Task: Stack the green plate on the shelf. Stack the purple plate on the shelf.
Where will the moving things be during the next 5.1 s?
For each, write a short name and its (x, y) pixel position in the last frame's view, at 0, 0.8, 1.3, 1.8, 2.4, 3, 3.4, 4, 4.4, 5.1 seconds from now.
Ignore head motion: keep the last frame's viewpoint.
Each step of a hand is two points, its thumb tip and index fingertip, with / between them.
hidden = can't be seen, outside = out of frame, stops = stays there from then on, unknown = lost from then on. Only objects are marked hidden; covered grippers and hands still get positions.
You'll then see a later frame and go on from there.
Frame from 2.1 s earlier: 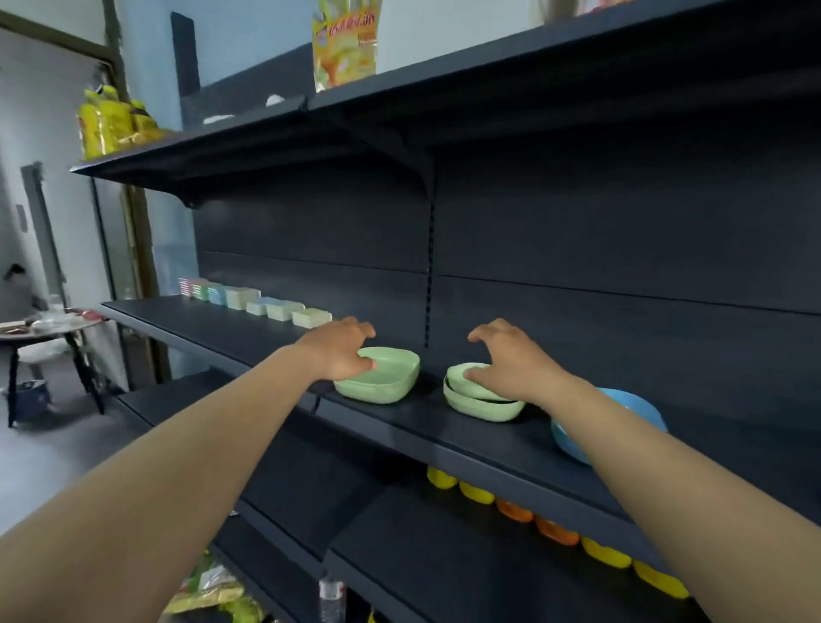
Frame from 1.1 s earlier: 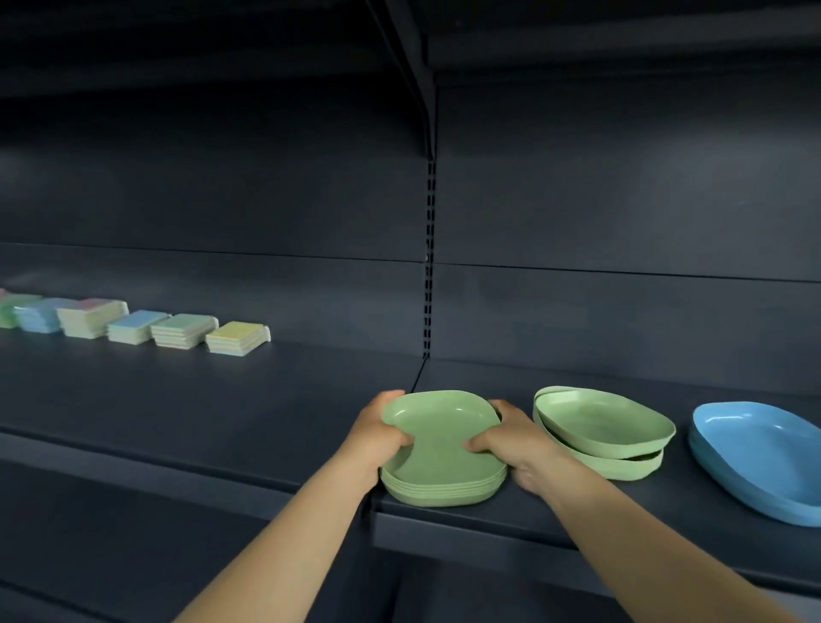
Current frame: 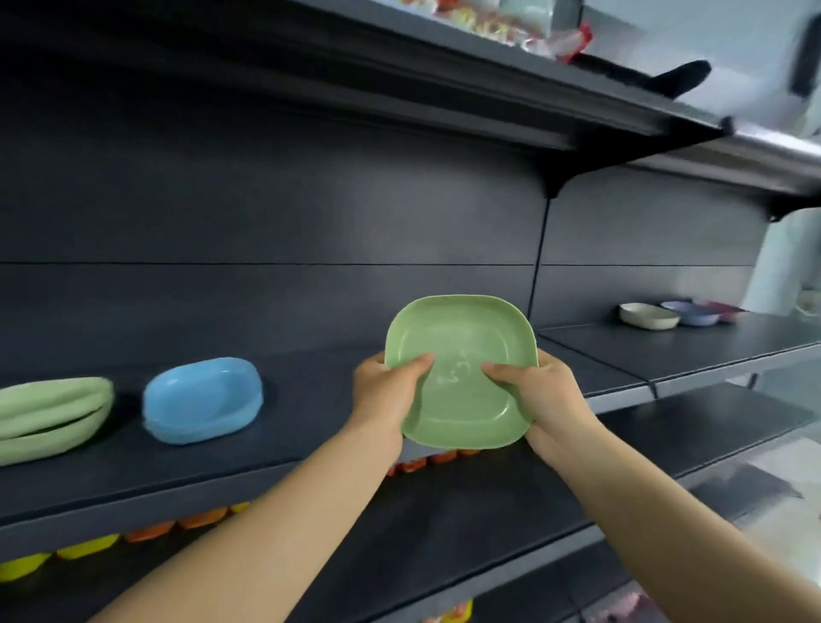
stack of green plates: (460, 371) (701, 321) (643, 324) (614, 320) stops
stack of purple plates: (443, 374) (443, 374) (443, 374) (443, 374) (443, 374) (443, 374) (443, 374) (450, 376) (455, 377) (626, 339)
left hand: (434, 354)/(428, 354) (680, 311)/(676, 314) (634, 322)/(623, 324) (602, 329)/(590, 309) (598, 331)/(577, 310) (589, 313)/(570, 293) (515, 327)/(499, 300) (451, 368)/(429, 349) (444, 377)/(428, 351) (612, 338)/(595, 324)
right hand: (481, 366)/(486, 348) (713, 320)/(715, 310) (655, 324)/(650, 308) (624, 324)/(623, 309) (622, 324)/(624, 310) (620, 308)/(610, 290) (569, 324)/(556, 303) (478, 353)/(473, 340) (491, 366)/(466, 351) (645, 338)/(626, 312)

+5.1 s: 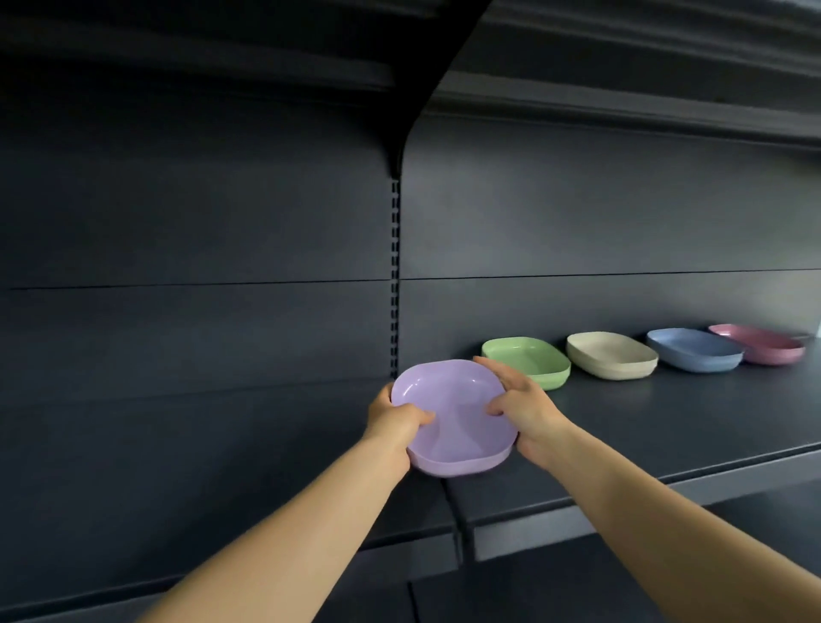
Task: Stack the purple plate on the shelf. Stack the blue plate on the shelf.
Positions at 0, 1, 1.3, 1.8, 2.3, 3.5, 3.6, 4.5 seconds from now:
stack of purple plates: (453, 417) (591, 412) (591, 404) stops
left hand: (427, 416)/(414, 384) (562, 410)/(548, 383) (550, 376)/(511, 367) (285, 420)/(279, 386) outside outside outside (404, 561)/(380, 501)
right hand: (497, 416)/(471, 365) (616, 409)/(582, 383) (591, 382)/(580, 362) (361, 404)/(361, 352) outside outside outside (464, 557)/(481, 514)

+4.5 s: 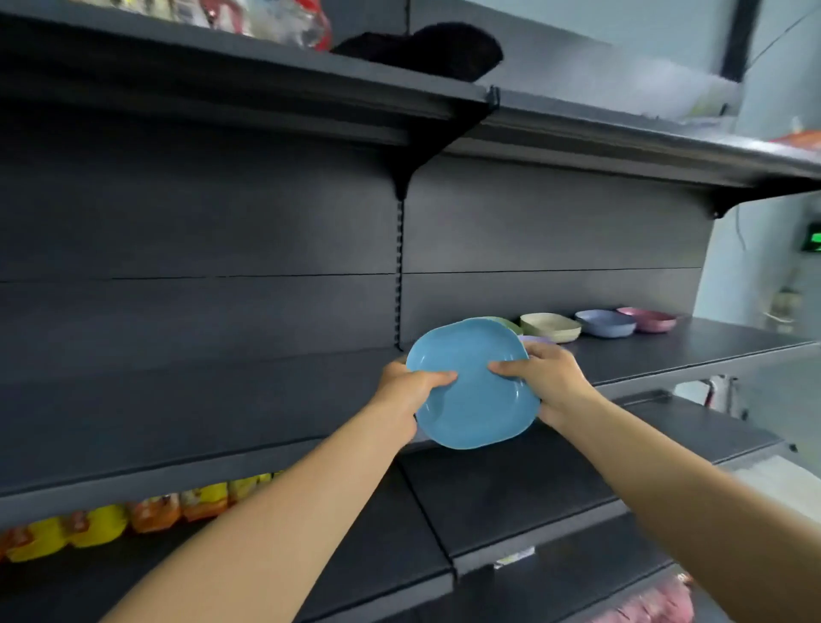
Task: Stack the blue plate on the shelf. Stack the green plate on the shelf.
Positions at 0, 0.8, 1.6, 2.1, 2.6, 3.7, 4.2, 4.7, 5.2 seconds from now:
stack of bright blue plates: (472, 384) (637, 341) (600, 351) (598, 351) stops
left hand: (461, 375)/(442, 363) (624, 335)/(603, 331) (589, 351)/(581, 337) (588, 351)/(576, 336) (539, 311)/(525, 295) outside outside outside outside
right hand: (486, 370)/(492, 355) (643, 335)/(643, 332) (604, 352)/(593, 345) (603, 351)/(590, 344) (584, 310)/(575, 300) (53, 363)/(65, 328) outside outside outside

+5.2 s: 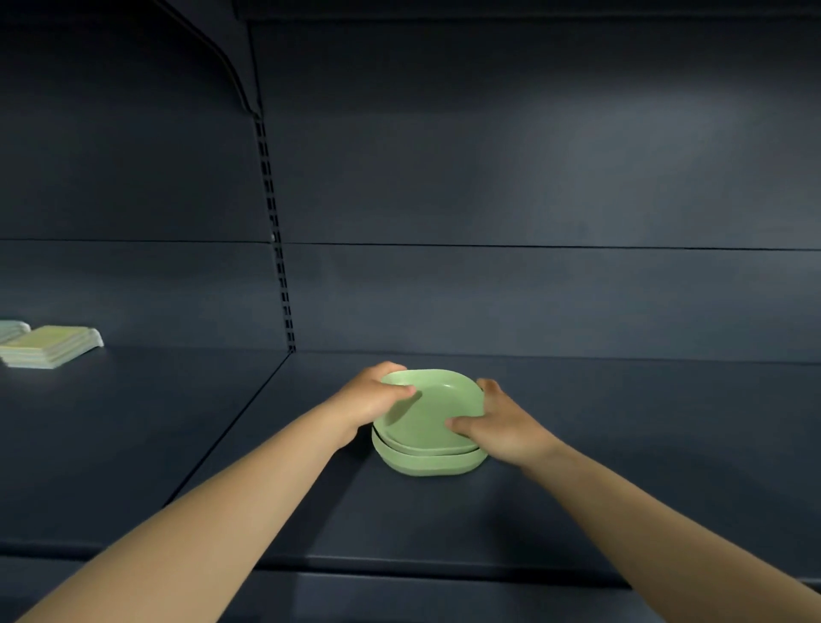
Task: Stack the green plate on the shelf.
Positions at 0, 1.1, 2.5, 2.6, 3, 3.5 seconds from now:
loose stack of green plates: (430, 420) outside outside outside outside outside
left hand: (414, 384)/(413, 371) outside outside outside outside outside
right hand: (444, 421)/(461, 398) outside outside outside outside outside

